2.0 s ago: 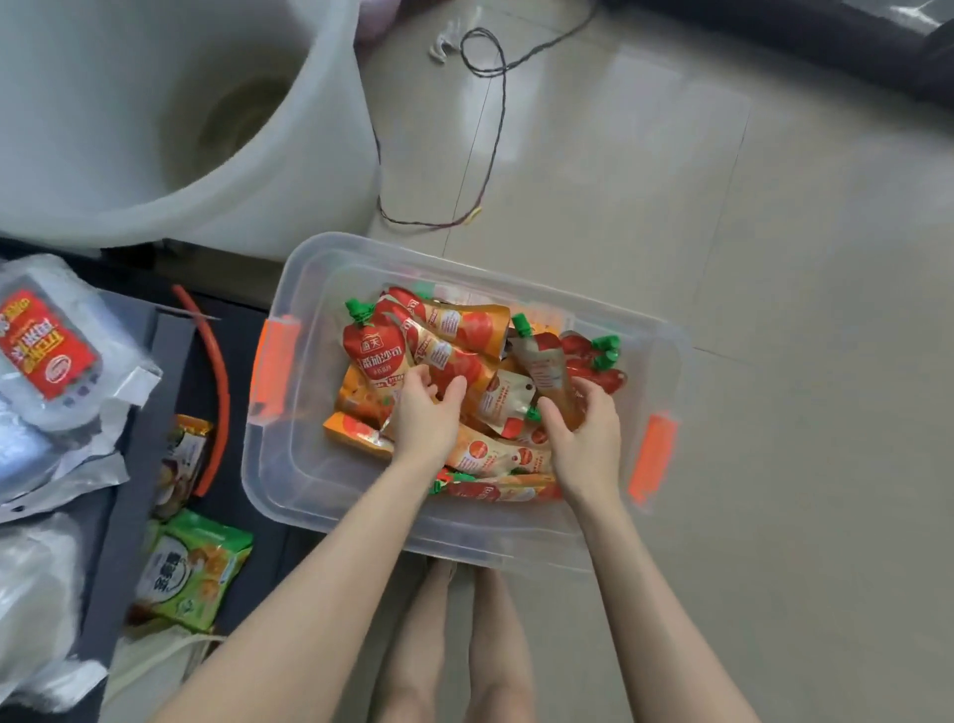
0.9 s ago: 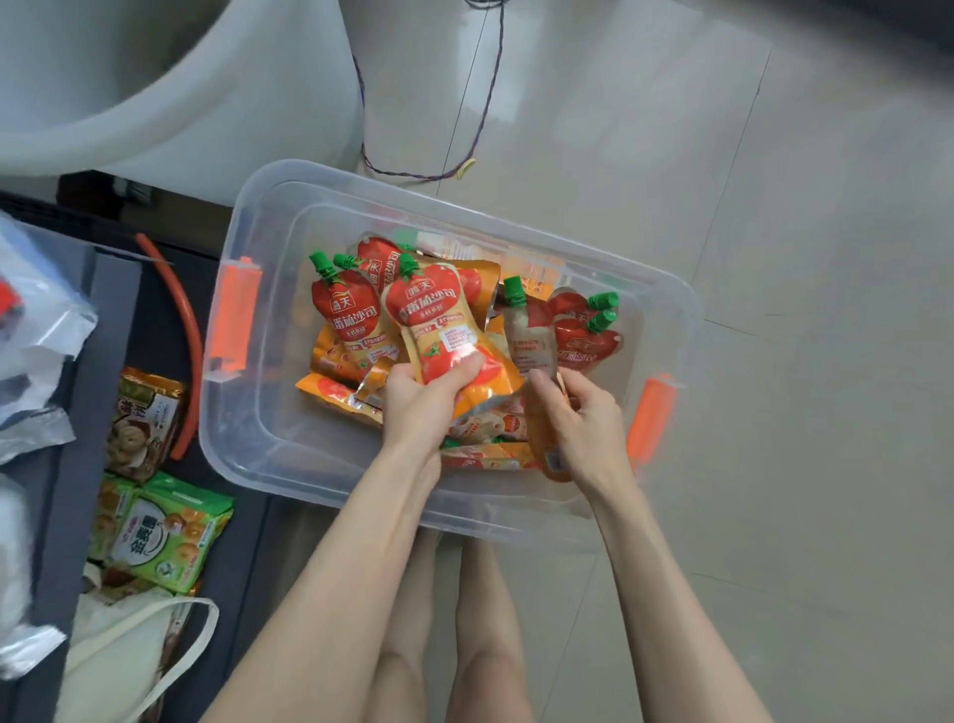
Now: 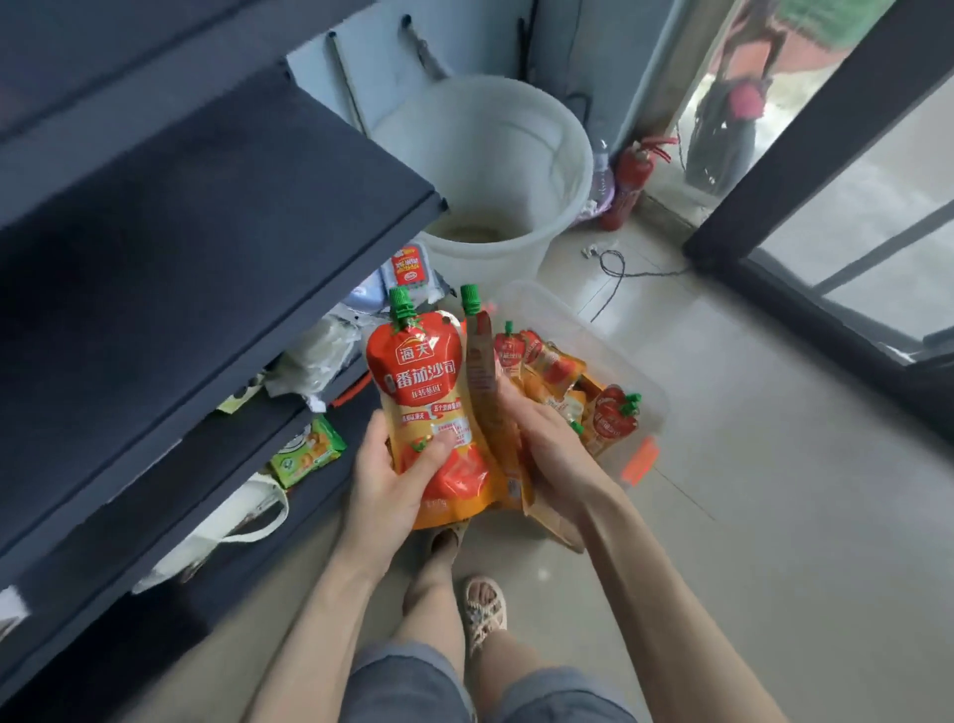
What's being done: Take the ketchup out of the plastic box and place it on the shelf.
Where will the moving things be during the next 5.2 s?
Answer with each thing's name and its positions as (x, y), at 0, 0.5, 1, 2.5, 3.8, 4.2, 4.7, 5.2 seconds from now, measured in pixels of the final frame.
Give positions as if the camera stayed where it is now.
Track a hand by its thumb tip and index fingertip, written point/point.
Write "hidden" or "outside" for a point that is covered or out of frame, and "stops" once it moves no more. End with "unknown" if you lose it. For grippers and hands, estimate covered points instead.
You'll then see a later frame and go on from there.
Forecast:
red ketchup pouch with green cap: (429, 414) outside hidden hidden hidden hidden hidden hidden
red ketchup pouch with green cap: (492, 402) outside hidden hidden hidden hidden hidden hidden
left hand: (460, 434)/(433, 403) outside unknown
right hand: (490, 376)/(464, 385) outside/(5, 512) unknown

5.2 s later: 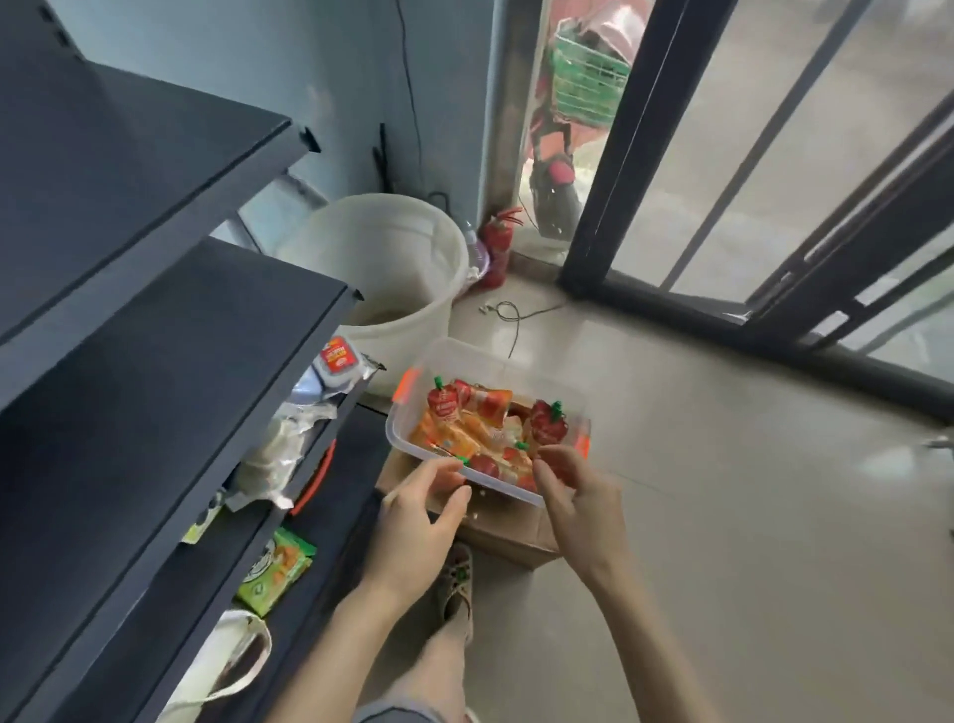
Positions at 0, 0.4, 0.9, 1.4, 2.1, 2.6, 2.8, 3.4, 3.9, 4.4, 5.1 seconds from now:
red ketchup pouch with green cap: (481, 400) (481, 400) (481, 400) (478, 397) (487, 404) (426, 416) (336, 464) hidden hidden hidden hidden
red ketchup pouch with green cap: (546, 426) (546, 426) (546, 426) (544, 430) (541, 400) (477, 399) (407, 421) outside hidden hidden hidden
left hand: (467, 490)/(473, 468) (476, 403)/(478, 395) (493, 403)/(486, 404) (492, 391)/(468, 412) (499, 410)/(485, 409) (431, 417)/(425, 421) (351, 469)/(341, 472) outside unknown
right hand: (533, 459)/(528, 451) (528, 389)/(525, 390) (530, 414)/(538, 417) (531, 428)/(549, 438) (535, 398)/(536, 397) (465, 399)/(462, 387) (397, 422)/(392, 409) outside unknown

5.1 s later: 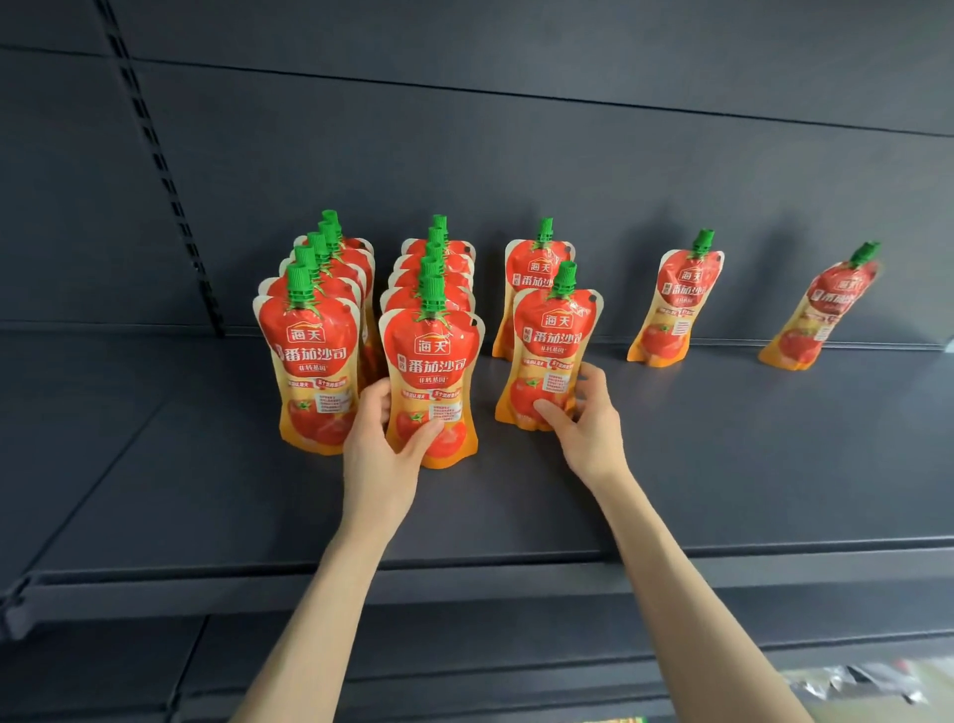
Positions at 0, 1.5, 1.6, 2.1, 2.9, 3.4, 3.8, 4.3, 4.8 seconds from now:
red ketchup pouch with green cap: (547, 358) (536, 299) stops
left hand: (444, 415)/(408, 378) (524, 480)/(511, 454) (611, 515)/(599, 488) outside outside outside outside outside outside
right hand: (537, 397)/(563, 366) (639, 466)/(635, 456) (704, 517)/(698, 504) outside outside outside outside outside outside

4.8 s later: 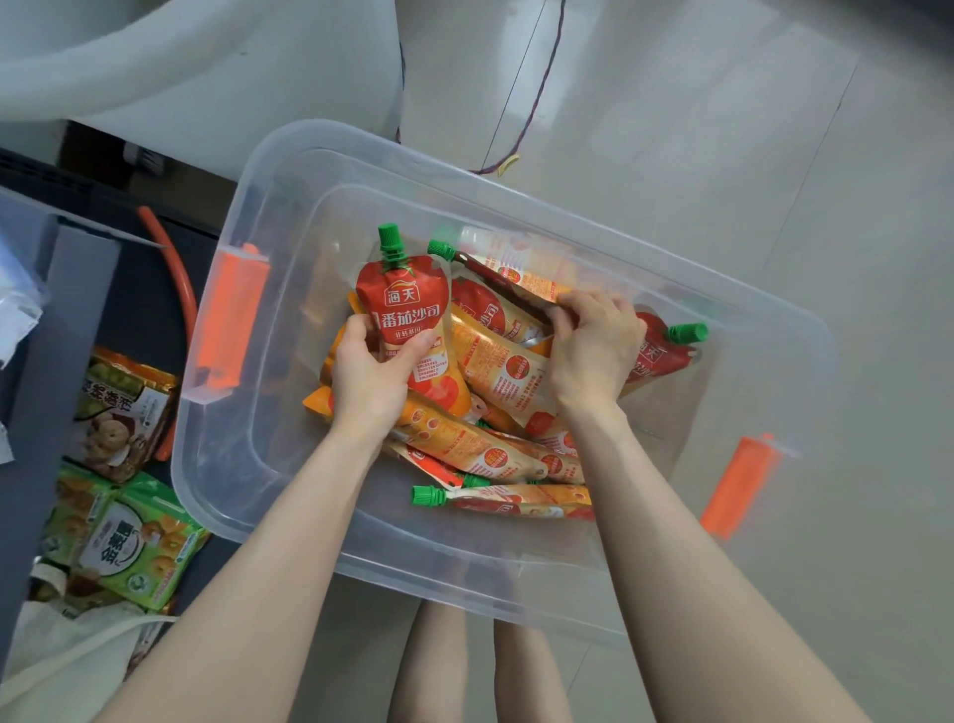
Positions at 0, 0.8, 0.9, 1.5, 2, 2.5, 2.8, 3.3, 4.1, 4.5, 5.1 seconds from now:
red ketchup pouch with green cap: (413, 328) outside hidden hidden hidden hidden hidden hidden hidden hidden hidden
red ketchup pouch with green cap: (514, 291) (470, 574) outside hidden hidden hidden hidden hidden hidden hidden hidden
left hand: (433, 326)/(402, 313) outside unknown
right hand: (561, 296)/(561, 293) (567, 654)/(567, 672) outside unknown

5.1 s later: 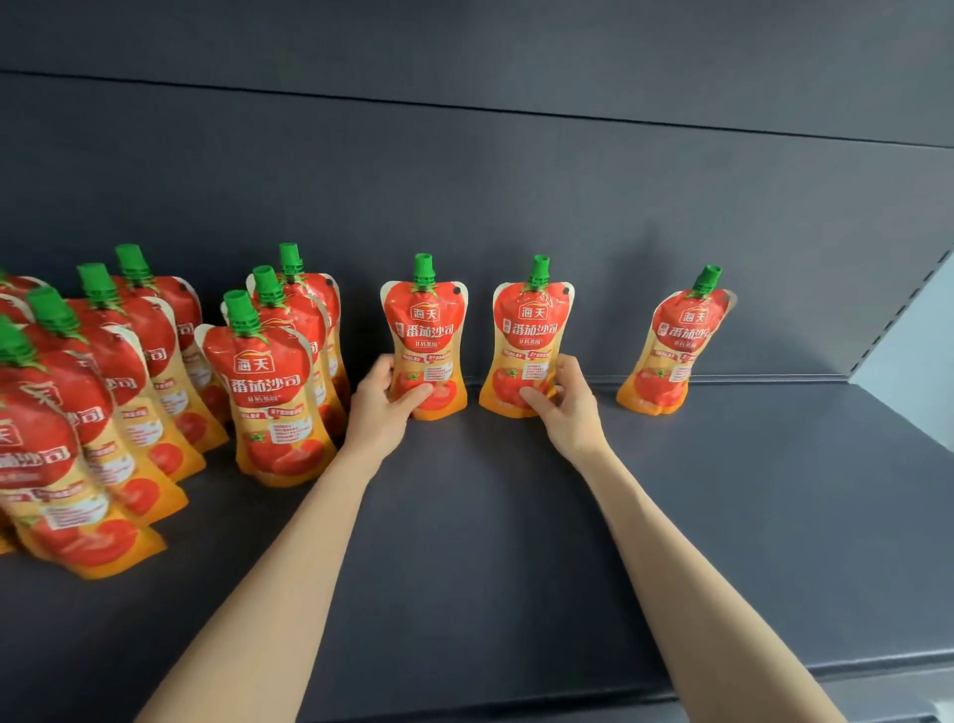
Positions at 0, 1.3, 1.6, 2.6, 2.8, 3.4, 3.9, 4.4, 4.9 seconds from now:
red ketchup pouch with green cap: (674, 350) (650, 351) (635, 351) (629, 356) stops
left hand: (432, 380)/(415, 359) (433, 383)/(411, 357) (431, 384)/(411, 355) (529, 529)/(528, 481) outside outside outside outside outside
right hand: (523, 385)/(538, 363) (619, 376)/(649, 360) (601, 376)/(633, 358) (725, 529)/(719, 506) outside outside outside outside outside

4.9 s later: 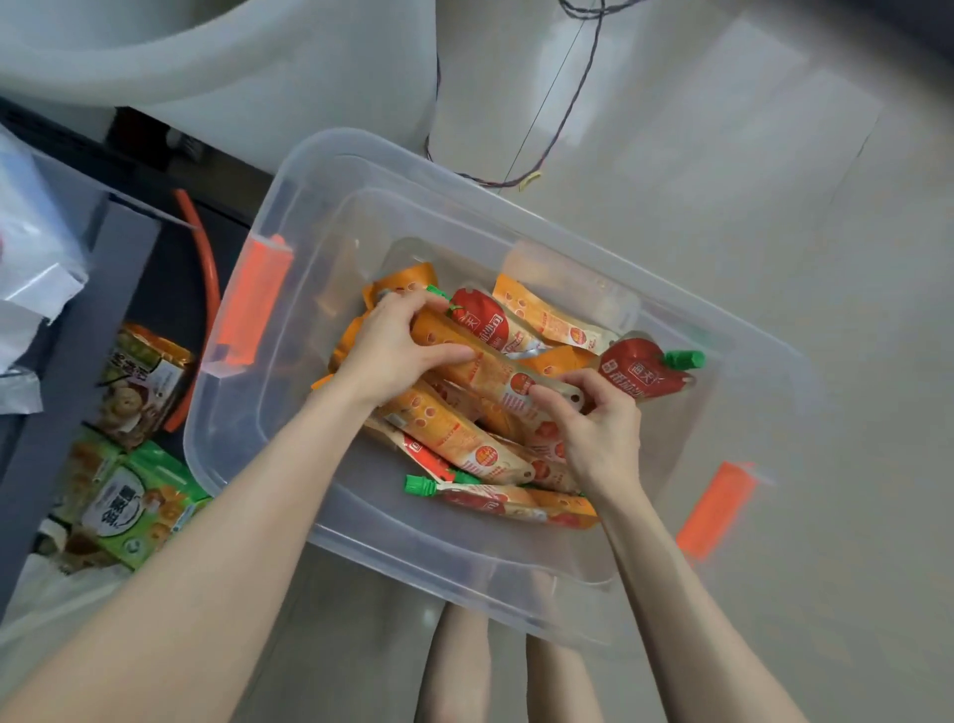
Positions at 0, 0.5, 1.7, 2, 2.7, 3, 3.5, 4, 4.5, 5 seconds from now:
red ketchup pouch with green cap: (489, 370) (490, 421) outside hidden hidden hidden hidden hidden hidden hidden
red ketchup pouch with green cap: (499, 410) (467, 472) (579, 600) hidden hidden hidden hidden hidden hidden hidden
left hand: (473, 346)/(450, 298) (456, 401)/(425, 409) outside/(377, 711) unknown
right hand: (531, 380)/(542, 388) (548, 393)/(589, 383) (556, 690)/(531, 621) unknown

